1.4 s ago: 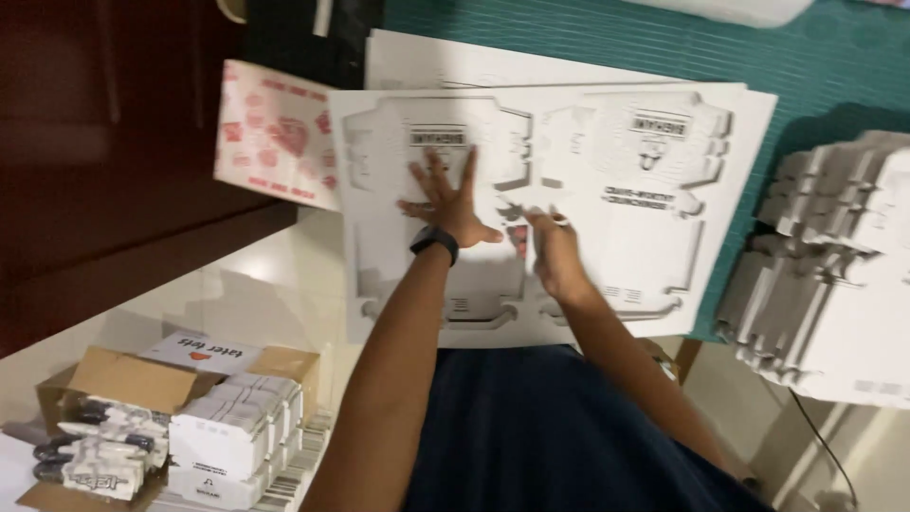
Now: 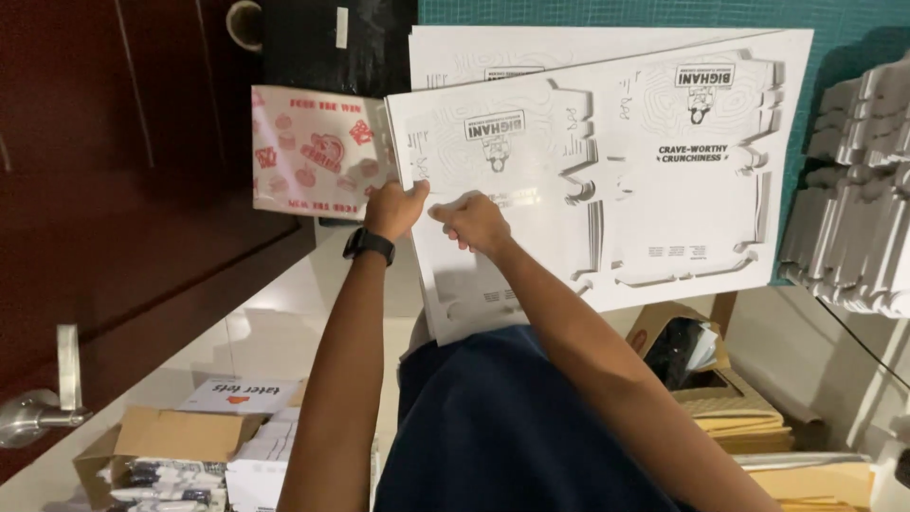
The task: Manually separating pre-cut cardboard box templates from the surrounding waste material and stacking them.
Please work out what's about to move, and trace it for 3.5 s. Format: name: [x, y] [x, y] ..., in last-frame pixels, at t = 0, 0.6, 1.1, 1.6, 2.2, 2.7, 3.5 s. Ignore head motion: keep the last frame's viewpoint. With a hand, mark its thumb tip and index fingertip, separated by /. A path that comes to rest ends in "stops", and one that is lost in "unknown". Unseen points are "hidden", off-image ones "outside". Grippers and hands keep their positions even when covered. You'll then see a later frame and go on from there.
white die-cut printed cardboard sheets: [600, 185] [580, 188] [584, 189] [599, 190] [593, 183] stops
left hand: [430, 180]/[417, 203] [423, 194]/[406, 214] [417, 203]/[404, 216] [438, 211]/[428, 226] [436, 209]/[410, 216] [431, 216]/[412, 221] [440, 212]/[434, 218]
right hand: [431, 214]/[447, 235] [433, 214]/[446, 228] [440, 212]/[456, 227] [448, 237]/[454, 236] [464, 258]/[478, 268] [461, 259]/[473, 267] [552, 248]/[540, 236]

